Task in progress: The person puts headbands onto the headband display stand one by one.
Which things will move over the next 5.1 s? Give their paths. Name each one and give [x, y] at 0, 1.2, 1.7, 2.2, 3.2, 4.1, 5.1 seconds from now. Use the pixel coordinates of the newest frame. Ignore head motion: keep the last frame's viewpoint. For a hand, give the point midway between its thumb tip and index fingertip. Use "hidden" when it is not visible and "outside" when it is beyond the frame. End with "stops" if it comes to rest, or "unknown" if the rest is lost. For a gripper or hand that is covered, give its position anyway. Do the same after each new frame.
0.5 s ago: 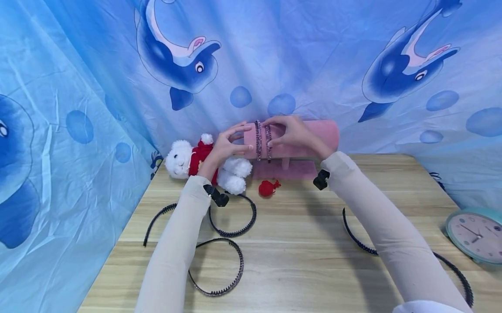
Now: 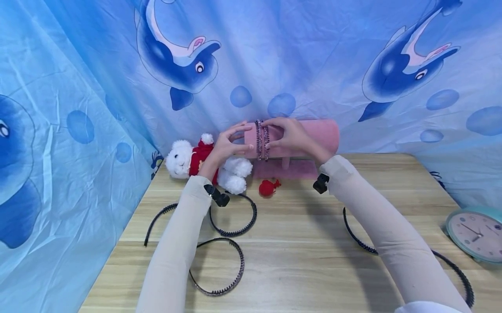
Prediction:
black toothed headband: [359, 237] [359, 237] [359, 237] [359, 237] [381, 242] [368, 235] [350, 233]
right hand: [261, 135] [264, 139] [293, 165] [333, 208] [341, 225] [333, 223] [323, 214]

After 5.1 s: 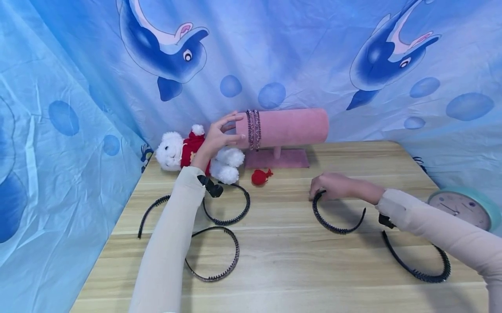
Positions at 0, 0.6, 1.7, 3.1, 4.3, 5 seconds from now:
black toothed headband: [339, 211] [340, 209] [347, 181] [350, 139] [325, 125] [323, 125]
right hand: [314, 201] [317, 198] [347, 165] [360, 130] [326, 119] [324, 122]

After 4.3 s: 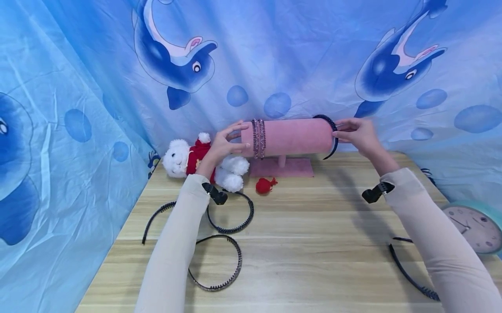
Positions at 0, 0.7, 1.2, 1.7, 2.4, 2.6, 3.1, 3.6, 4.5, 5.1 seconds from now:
black toothed headband: [329, 135] [329, 135] [328, 135] [329, 135] [325, 136] [321, 136] [313, 137] [303, 138] [285, 139] [274, 139]
right hand: [332, 128] [329, 132] [331, 130] [328, 127] [322, 129] [317, 129] [308, 129] [298, 130] [279, 131] [267, 132]

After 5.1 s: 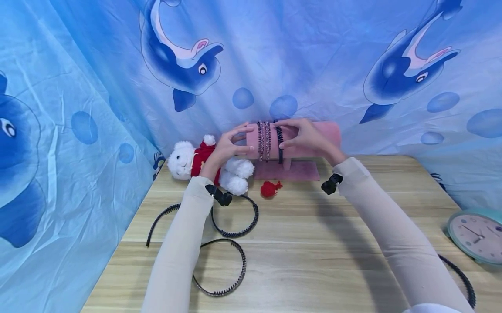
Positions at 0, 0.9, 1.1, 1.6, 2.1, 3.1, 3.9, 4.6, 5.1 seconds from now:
black braided headband: [462, 276] [462, 276] [462, 276] [462, 276] [462, 276] [438, 276] [392, 238] [387, 235] [376, 226]
right hand: [273, 135] [271, 136] [271, 136] [279, 143] [324, 188] [411, 249] [368, 219] [391, 224] [377, 209]

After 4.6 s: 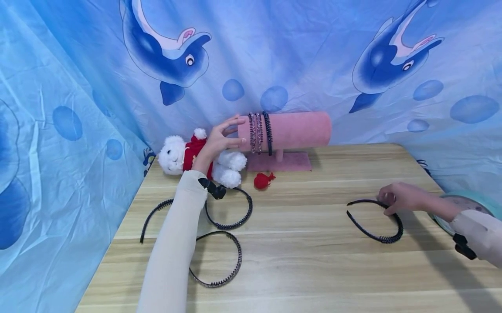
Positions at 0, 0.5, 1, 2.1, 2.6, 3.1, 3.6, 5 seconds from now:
black braided headband: [376, 221] [364, 213] [353, 196] [349, 138] [343, 131] [337, 127] [332, 128] [330, 128]
right hand: [380, 210] [366, 197] [358, 179] [352, 125] [343, 119] [334, 114] [328, 116] [325, 120]

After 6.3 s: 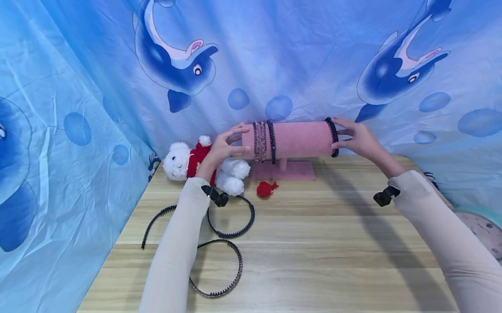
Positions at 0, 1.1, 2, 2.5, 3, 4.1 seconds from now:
black braided headband: [334, 136] [332, 138] [328, 139] [327, 138] [316, 138] [293, 139]
right hand: [330, 132] [328, 132] [324, 136] [325, 138] [313, 137] [288, 136]

